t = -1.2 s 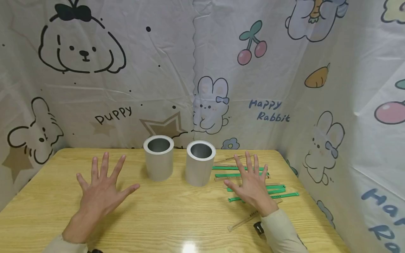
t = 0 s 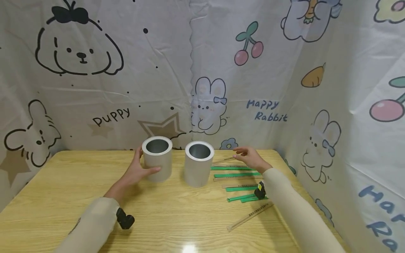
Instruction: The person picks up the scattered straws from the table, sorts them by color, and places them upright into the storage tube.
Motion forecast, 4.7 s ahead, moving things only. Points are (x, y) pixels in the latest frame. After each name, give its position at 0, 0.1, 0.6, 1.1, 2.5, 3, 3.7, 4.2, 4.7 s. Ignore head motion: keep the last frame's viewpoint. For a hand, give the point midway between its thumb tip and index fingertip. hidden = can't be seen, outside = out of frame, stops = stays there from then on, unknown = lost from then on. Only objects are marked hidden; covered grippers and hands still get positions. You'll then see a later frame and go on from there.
brown paper-wrapped straw: (229, 159) (229, 159) (232, 160) (229, 146) (144, 146) stops
brown paper-wrapped straw: (235, 166) (235, 166) (235, 166) (235, 166) (235, 166) (238, 166) (238, 147) (219, 104) (163, 116)
right hand: (231, 152) (231, 154) (228, 159) (229, 145) (215, 129) (236, 164) (236, 148) (215, 113) (166, 121)

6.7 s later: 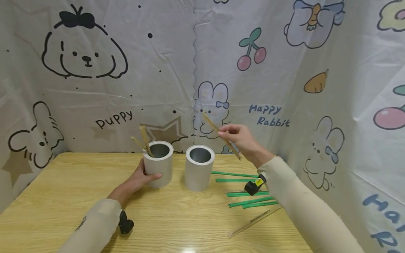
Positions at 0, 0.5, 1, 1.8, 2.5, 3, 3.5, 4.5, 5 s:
brown paper-wrapped straw: (221, 135) (166, 120) (145, 147) (145, 147) (145, 147) (145, 147) (145, 147) hidden hidden
brown paper-wrapped straw: (247, 191) (247, 191) (248, 191) (249, 190) (247, 173) (203, 122) (163, 117) (149, 142) (149, 142)
right hand: (216, 135) (168, 117) (187, 138) (240, 184) (241, 172) (204, 122) (164, 114) (226, 171) (242, 202)

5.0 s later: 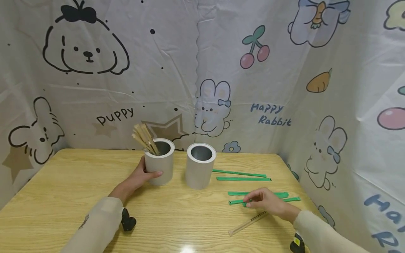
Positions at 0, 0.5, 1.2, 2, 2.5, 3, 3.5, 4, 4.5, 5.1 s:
brown paper-wrapped straw: (256, 218) (256, 221) (240, 184) (164, 116) (148, 142) hidden hidden hidden hidden hidden
right hand: (243, 201) (245, 218) (229, 177) (165, 110) (161, 132) (186, 141) (201, 151) (211, 161) (215, 174) (225, 183)

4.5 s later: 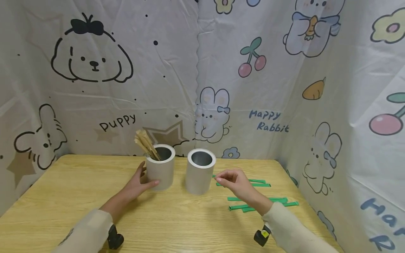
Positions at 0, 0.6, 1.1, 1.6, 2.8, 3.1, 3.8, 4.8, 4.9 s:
green wrapped straw: (272, 207) (272, 207) (272, 207) (272, 207) (272, 207) (272, 207) (270, 204) (217, 125) (211, 130)
left hand: (152, 169) (147, 174) (152, 178) (167, 181) (193, 172) (194, 169) (197, 171) stops
right hand: (215, 178) (224, 187) (232, 194) (240, 196) (249, 196) (249, 200) (251, 207) (219, 113) (212, 117)

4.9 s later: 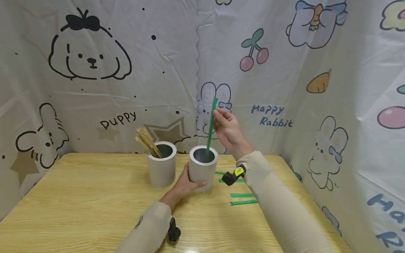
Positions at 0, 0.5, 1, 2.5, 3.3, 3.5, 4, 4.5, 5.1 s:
green wrapped straw: (211, 126) (193, 148) stops
green wrapped straw: (254, 202) (254, 202) (259, 201) (191, 154) stops
green wrapped straw: (252, 195) (252, 195) (252, 195) (252, 195) (257, 179) (247, 157) (207, 131) (193, 152) (193, 152)
right hand: (212, 114) (244, 182) (257, 198) (240, 164) (248, 178) (240, 152) (206, 127) (233, 149) (247, 178)

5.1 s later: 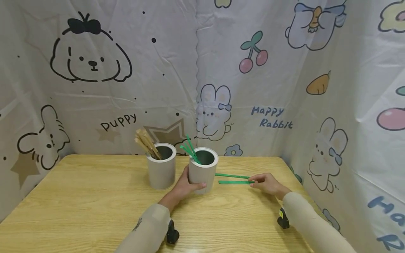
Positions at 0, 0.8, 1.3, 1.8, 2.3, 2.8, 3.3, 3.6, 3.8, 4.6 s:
green wrapped straw: (246, 183) (247, 172) (231, 126) (191, 152) (191, 152) hidden hidden hidden hidden hidden
green wrapped straw: (241, 176) (241, 176) (241, 176) (241, 176) (241, 176) (241, 176) (241, 180) (241, 178) (242, 165) (221, 125)
right hand: (247, 180) (248, 172) (227, 133) (208, 143) (235, 166) (239, 176) (239, 179) (240, 176) (239, 164) (224, 130)

